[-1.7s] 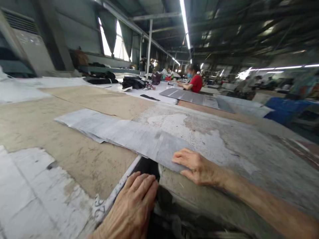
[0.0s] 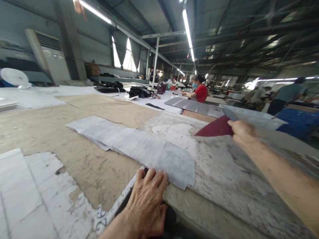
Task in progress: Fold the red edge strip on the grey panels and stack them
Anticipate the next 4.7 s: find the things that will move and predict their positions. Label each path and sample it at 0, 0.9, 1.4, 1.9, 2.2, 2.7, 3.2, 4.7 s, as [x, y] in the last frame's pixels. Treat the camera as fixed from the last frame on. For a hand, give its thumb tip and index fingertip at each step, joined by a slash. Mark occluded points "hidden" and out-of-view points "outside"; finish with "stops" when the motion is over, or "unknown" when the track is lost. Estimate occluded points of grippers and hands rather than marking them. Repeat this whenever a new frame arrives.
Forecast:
grey panel with red edge: [219, 126] hidden hidden outside hidden hidden hidden hidden
right hand: [220, 114]/[219, 114] outside outside outside outside outside unknown

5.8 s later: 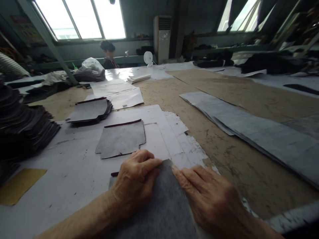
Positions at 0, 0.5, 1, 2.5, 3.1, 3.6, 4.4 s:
grey panel with red edge: [159, 206] [164, 204] [165, 202] [166, 201] [159, 206] [151, 208] [148, 184]
left hand: [158, 166]/[167, 164] [156, 166]/[170, 163] [157, 165]/[171, 162] [161, 174]/[176, 165] [146, 175]/[163, 168] [141, 175]/[153, 156] [127, 174]/[127, 185]
right hand: [190, 182]/[173, 173] [190, 181]/[172, 169] [189, 180]/[172, 169] [189, 173]/[173, 161] [189, 177]/[170, 165] [182, 158]/[173, 158] [155, 164]/[158, 176]

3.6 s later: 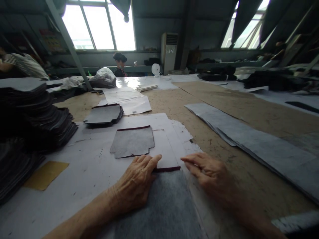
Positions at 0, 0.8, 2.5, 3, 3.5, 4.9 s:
grey panel with red edge: [159, 207] [157, 184] [135, 142] stops
left hand: [152, 175]/[164, 158] [142, 172]/[142, 182] unknown
right hand: [188, 162]/[181, 162] [165, 166]/[168, 177] [176, 147]/[174, 141] outside outside unknown

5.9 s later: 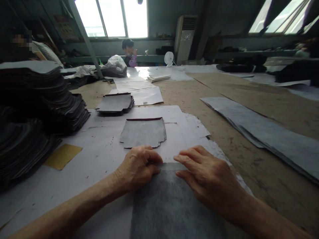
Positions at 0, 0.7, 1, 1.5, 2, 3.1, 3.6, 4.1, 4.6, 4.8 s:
grey panel with red edge: [164, 202] [163, 192] [163, 191] [159, 196] [149, 191] [138, 187] [134, 185] [136, 191] [168, 201] [172, 205]
left hand: [155, 168]/[163, 166] [152, 169]/[166, 172] [152, 169]/[166, 171] [149, 167]/[163, 169] [145, 171]/[156, 170] [128, 189]/[143, 183] [128, 189]/[141, 183] [129, 189]/[141, 185] [129, 187]/[145, 166] [132, 189]/[151, 170]
right hand: [180, 168]/[174, 162] [180, 169]/[172, 170] [179, 176]/[171, 175] [174, 174]/[164, 167] [169, 171]/[160, 169] [161, 172]/[141, 164] [161, 172]/[138, 165] [159, 171]/[137, 166] [216, 188]/[198, 183] [215, 193]/[195, 186]

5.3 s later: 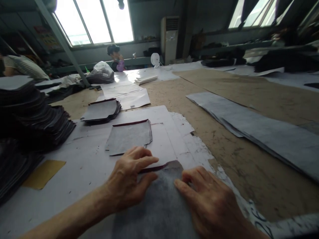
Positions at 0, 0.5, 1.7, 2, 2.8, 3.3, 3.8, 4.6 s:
grey panel with red edge: [159, 206] [174, 190] [173, 185] [170, 190] [152, 212] [138, 197] [106, 177] [88, 158]
left hand: [152, 169]/[159, 160] [171, 165]/[179, 161] [159, 167]/[173, 159] [157, 175]/[173, 166] [155, 173]/[167, 152] [160, 179]/[160, 175] [134, 149]/[137, 153] [113, 138]/[118, 142]
right hand: [192, 189]/[176, 189] [196, 179]/[181, 167] [199, 180]/[181, 165] [196, 177]/[180, 164] [184, 163]/[179, 160] [174, 166]/[170, 171] [164, 141]/[170, 150] [145, 131]/[153, 135]

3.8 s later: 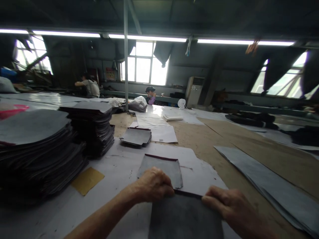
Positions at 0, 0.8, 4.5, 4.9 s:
grey panel with red edge: [185, 218] [171, 196] [235, 203] [235, 203]
left hand: [173, 191]/[174, 196] [154, 171]/[154, 176] unknown
right hand: [203, 195]/[208, 208] [182, 175]/[187, 182] unknown

